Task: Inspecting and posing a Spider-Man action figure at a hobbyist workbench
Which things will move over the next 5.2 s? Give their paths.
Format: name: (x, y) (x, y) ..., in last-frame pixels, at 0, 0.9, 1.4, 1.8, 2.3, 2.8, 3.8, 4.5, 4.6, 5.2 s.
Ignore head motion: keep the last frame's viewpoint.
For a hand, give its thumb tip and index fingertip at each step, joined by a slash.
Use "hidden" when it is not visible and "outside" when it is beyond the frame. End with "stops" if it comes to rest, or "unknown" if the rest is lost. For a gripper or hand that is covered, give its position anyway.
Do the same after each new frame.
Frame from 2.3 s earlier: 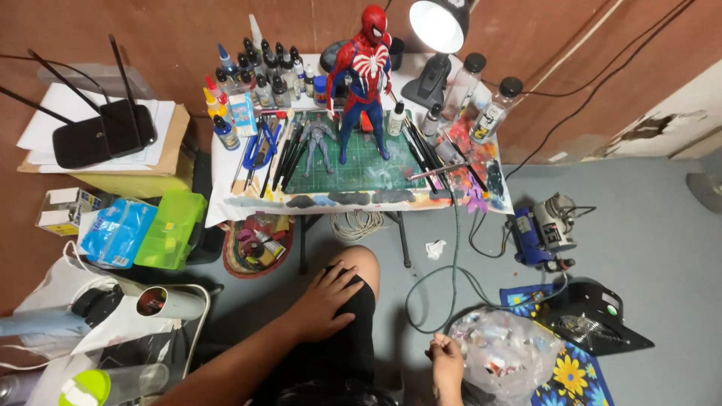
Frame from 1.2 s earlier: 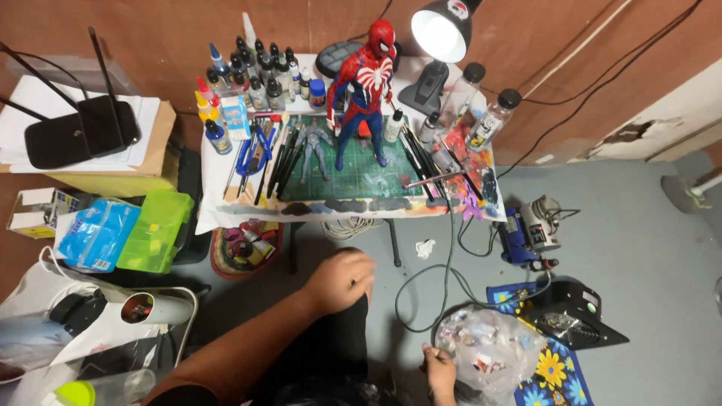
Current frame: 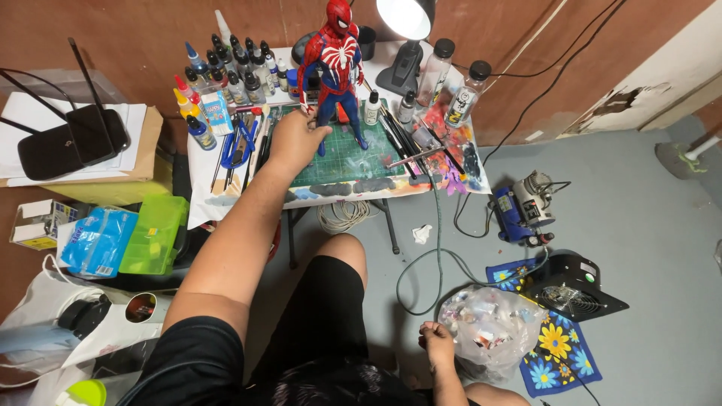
red and blue Spider-Man figure: (337, 81) (337, 43) (341, 47) (346, 64) outside outside outside outside stops
left hand: (330, 129)/(325, 113) (344, 126)/(352, 111) (360, 140)/(367, 124) (359, 145)/(370, 138) (284, 20)/(287, 11) outside outside outside outside outside

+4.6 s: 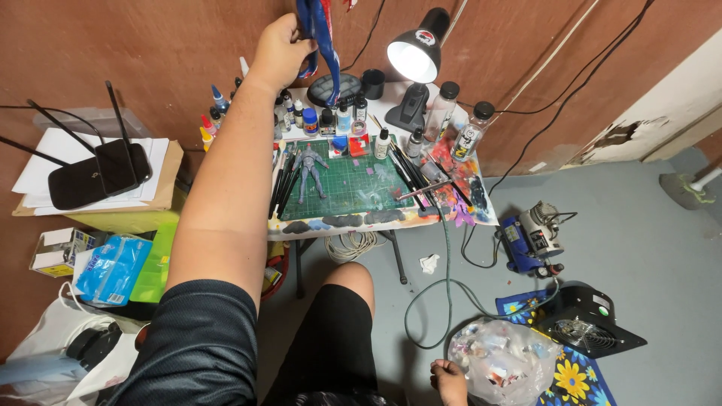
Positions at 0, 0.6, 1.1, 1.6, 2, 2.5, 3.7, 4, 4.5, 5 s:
red and blue Spider-Man figure: (318, 16) (316, 19) (321, 21) (322, 25) (377, 136) (441, 215) (452, 218) (453, 223) (457, 238) (460, 241)
left hand: (316, 42)/(318, 37) (320, 47)/(324, 40) (325, 53)/(334, 41) (338, 69)/(342, 59) (384, 206)/(390, 196) (435, 274)/(440, 275) (430, 269)/(434, 264) (428, 267)/(432, 262) stops

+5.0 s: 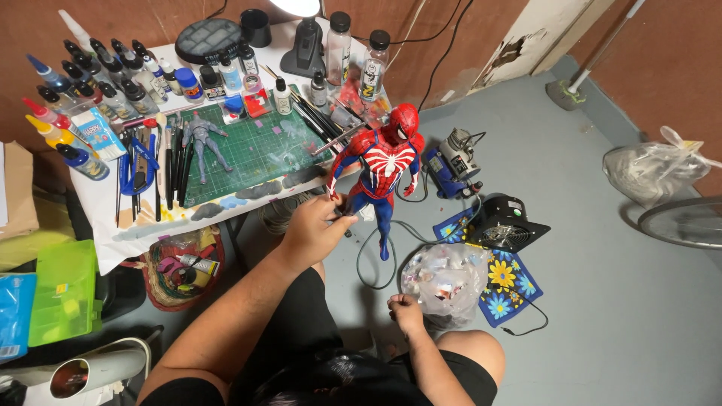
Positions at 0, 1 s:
red and blue Spider-Man figure: (379, 183) (349, 163)

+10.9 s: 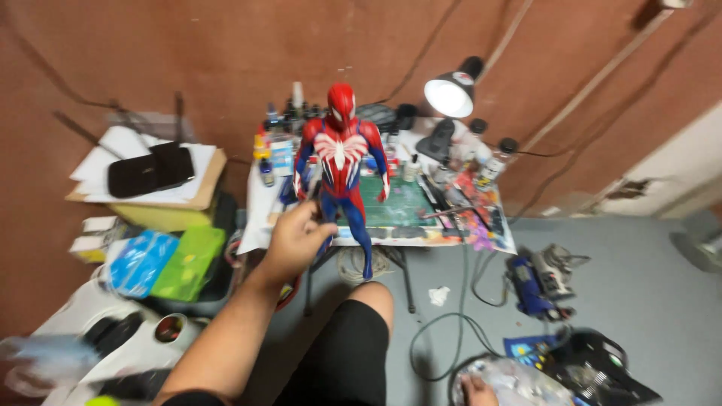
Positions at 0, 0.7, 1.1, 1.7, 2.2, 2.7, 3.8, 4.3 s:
red and blue Spider-Man figure: (341, 180) (471, 313) (474, 311) (477, 304) (472, 288) (464, 274) (385, 141) (392, 143)
left hand: (333, 227)/(329, 219) (433, 342)/(438, 335) (436, 336)/(438, 331) (437, 334)/(432, 321) (433, 329)/(431, 315) (435, 325)/(443, 319) (376, 179)/(374, 165) (379, 179)/(380, 167)

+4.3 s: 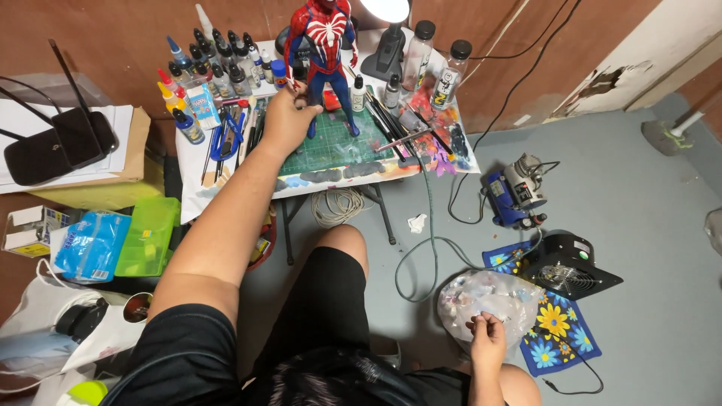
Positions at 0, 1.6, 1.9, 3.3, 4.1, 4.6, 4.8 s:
red and blue Spider-Man figure: (325, 61) (320, 64) (320, 66) (320, 66) (322, 65) (319, 55) (288, 11)
left hand: (321, 109)/(319, 94) (312, 117)/(302, 93) (309, 159)/(305, 147) (315, 255)/(320, 251) (317, 108)/(305, 91) (317, 101)/(313, 96) (296, 61)/(288, 53)
right hand: (482, 318)/(482, 314) (480, 318)/(480, 315) (479, 318)/(479, 315) (454, 323)/(454, 324) stops

